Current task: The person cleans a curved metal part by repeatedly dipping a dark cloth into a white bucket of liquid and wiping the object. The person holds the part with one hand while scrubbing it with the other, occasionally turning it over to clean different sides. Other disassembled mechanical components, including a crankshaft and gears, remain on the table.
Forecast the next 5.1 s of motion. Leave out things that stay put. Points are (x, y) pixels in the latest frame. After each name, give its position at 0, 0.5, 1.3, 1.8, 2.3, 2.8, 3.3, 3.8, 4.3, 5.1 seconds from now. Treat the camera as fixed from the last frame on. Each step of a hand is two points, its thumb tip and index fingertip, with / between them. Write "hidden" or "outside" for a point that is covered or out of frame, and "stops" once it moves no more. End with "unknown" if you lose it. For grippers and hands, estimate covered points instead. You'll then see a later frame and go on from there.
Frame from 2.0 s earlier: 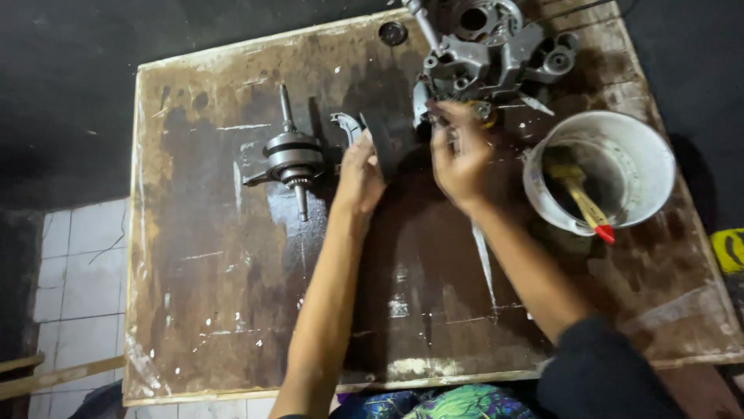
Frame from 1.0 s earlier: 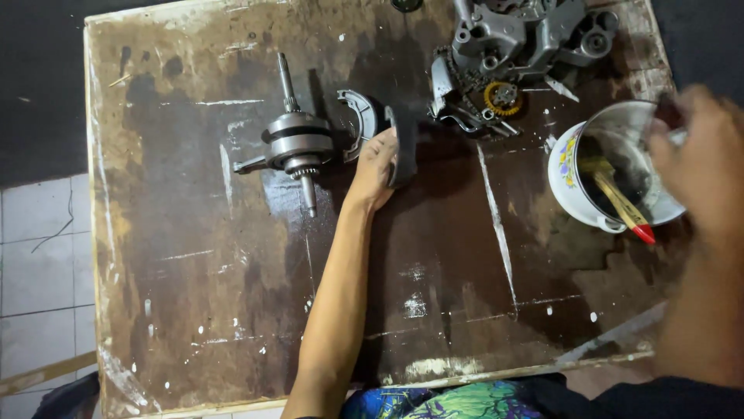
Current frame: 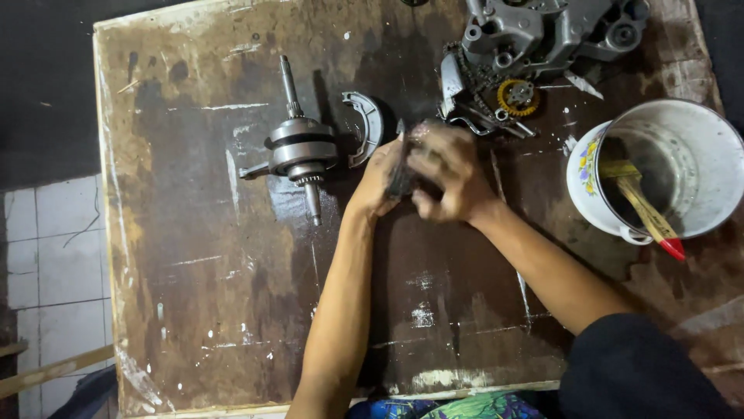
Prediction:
curved metal brake shoe: (400, 169) (420, 174) (405, 170) (408, 166) (412, 169) (423, 179) (414, 173) (410, 160) (411, 160) (415, 166)
small dark abrasive cloth: (414, 145) (421, 154) (399, 160) (417, 143) (420, 143) (439, 146) (408, 166) (423, 146) (418, 148) (411, 161)
left hand: (399, 138)/(421, 145) (419, 158)/(431, 165) (399, 136)/(416, 147) (407, 137)/(426, 149) (413, 146)/(430, 153) (428, 154)/(441, 166) (414, 145)/(432, 152) (406, 130)/(429, 134) (410, 129)/(431, 133) (408, 134)/(430, 142)
right hand: (414, 195)/(414, 156) (428, 211)/(427, 167) (415, 220)/(404, 174) (422, 188)/(423, 141) (426, 179)/(425, 139) (443, 177)/(444, 133) (422, 225)/(414, 185) (422, 200)/(428, 165) (417, 195)/(422, 157) (418, 199)/(418, 169)

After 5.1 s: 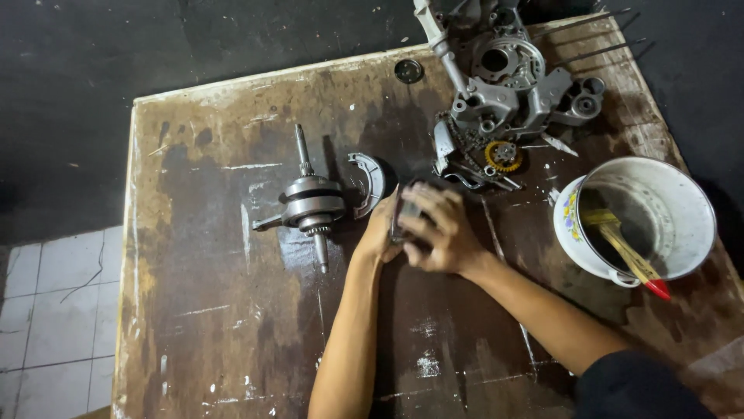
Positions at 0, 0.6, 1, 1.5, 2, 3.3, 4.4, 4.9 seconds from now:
small dark abrasive cloth: (398, 209) (411, 190) (396, 205) (405, 197) (419, 195) (412, 192) (410, 199) (418, 196)
left hand: (395, 189)/(414, 196) (399, 187)/(417, 196) (396, 190)/(414, 194) (402, 190)/(420, 195) (410, 193)/(427, 199) stops
right hand: (405, 242)/(404, 216) (411, 228)/(416, 194) (407, 261)/(400, 225) (417, 244)/(413, 203) (417, 225)/(422, 180) (401, 239)/(418, 187) (403, 248)/(416, 208) (402, 248)/(422, 187)

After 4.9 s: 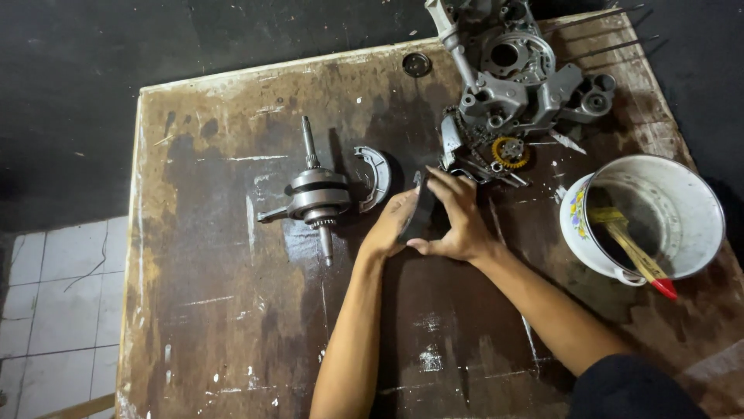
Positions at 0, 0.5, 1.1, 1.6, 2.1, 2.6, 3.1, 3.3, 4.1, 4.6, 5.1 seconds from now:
small dark abrasive cloth: (427, 193) (424, 190) (422, 198) (435, 190) (417, 199) (416, 193) (406, 209) (417, 193) (403, 207) (398, 212) (414, 192)
left hand: (417, 191)/(437, 195) (425, 200)/(439, 204) (424, 200)/(435, 211) (428, 199)/(442, 205) (415, 195)/(432, 199) (405, 184)/(421, 199) (402, 187)/(421, 196) (404, 185)/(420, 188) stops
right hand: (409, 245)/(431, 184) (410, 247)/(429, 190) (410, 251)/(428, 206) (413, 250)/(438, 180) (408, 247)/(422, 211) (407, 243)/(422, 198) (411, 264)/(412, 230) (412, 238)/(422, 200) (409, 249)/(408, 221) (407, 266)/(402, 237) (416, 241)/(418, 195)

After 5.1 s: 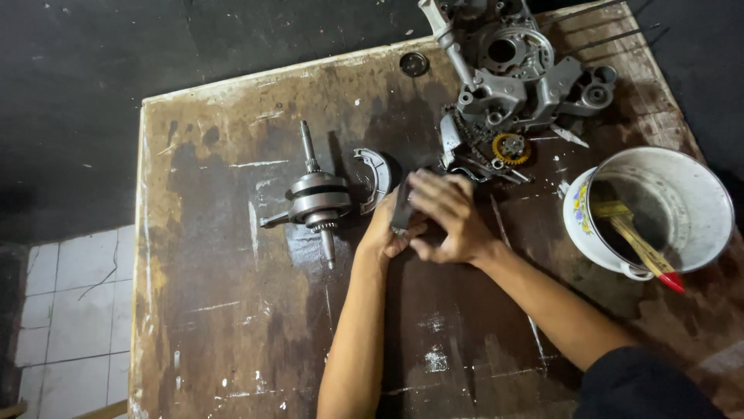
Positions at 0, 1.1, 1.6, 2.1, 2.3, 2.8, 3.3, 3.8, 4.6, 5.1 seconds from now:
small dark abrasive cloth: (408, 192) (398, 209) (393, 213) (404, 198) (394, 213) (393, 208) (411, 189) (402, 199) (397, 212) (411, 190)
right hand: (412, 240)/(412, 195) (414, 240)/(408, 217) (406, 261)/(398, 227) (410, 236)/(409, 205) (408, 245)/(404, 219) (403, 255)/(399, 224) (413, 224)/(415, 191) (408, 246)/(410, 215) (411, 266)/(404, 231) (412, 236)/(416, 190)

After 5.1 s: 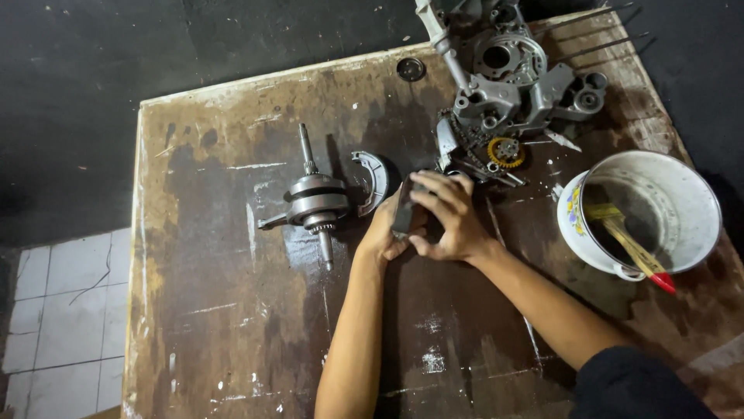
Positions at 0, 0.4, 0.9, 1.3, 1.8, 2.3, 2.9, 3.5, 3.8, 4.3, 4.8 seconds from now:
small dark abrasive cloth: (408, 194) (398, 209) (409, 193) (419, 195) (420, 200) (427, 196) (429, 195) (421, 196) (421, 198) stops
left hand: (398, 185)/(416, 192) (394, 189)/(418, 195) (400, 188)/(418, 199) (401, 194)/(418, 204) (412, 203)/(423, 210) (414, 207)/(429, 216) (416, 200)/(432, 211) stops
right hand: (409, 239)/(414, 194) (412, 257)/(403, 218) (415, 233)/(417, 187) (422, 228)/(423, 185) (423, 241)/(433, 206) (432, 228)/(431, 184) (435, 218)/(436, 186) (425, 233)/(427, 193) (426, 234)/(428, 196) (429, 235)/(429, 197) (425, 240)/(427, 200)

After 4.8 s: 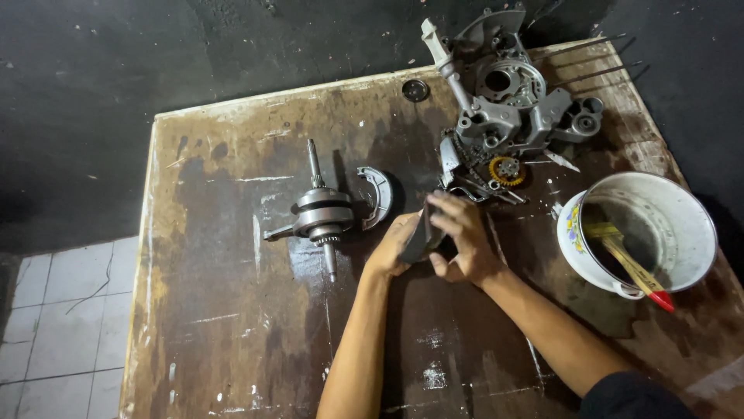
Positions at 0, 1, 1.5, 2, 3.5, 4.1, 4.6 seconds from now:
small dark abrasive cloth: (427, 216) (422, 215) (425, 213) (415, 210) (403, 223) (401, 229) (414, 210)
left hand: (418, 213)/(435, 220) (417, 211)/(433, 222) (416, 210)/(433, 224) (410, 206)/(423, 220) (403, 202)/(424, 204) stops
right hand: (429, 253)/(432, 214) (428, 256)/(428, 215) (430, 250)/(433, 215) (424, 246)/(422, 207) (416, 277)/(409, 236) (414, 279)/(406, 245) (420, 246)/(417, 211)

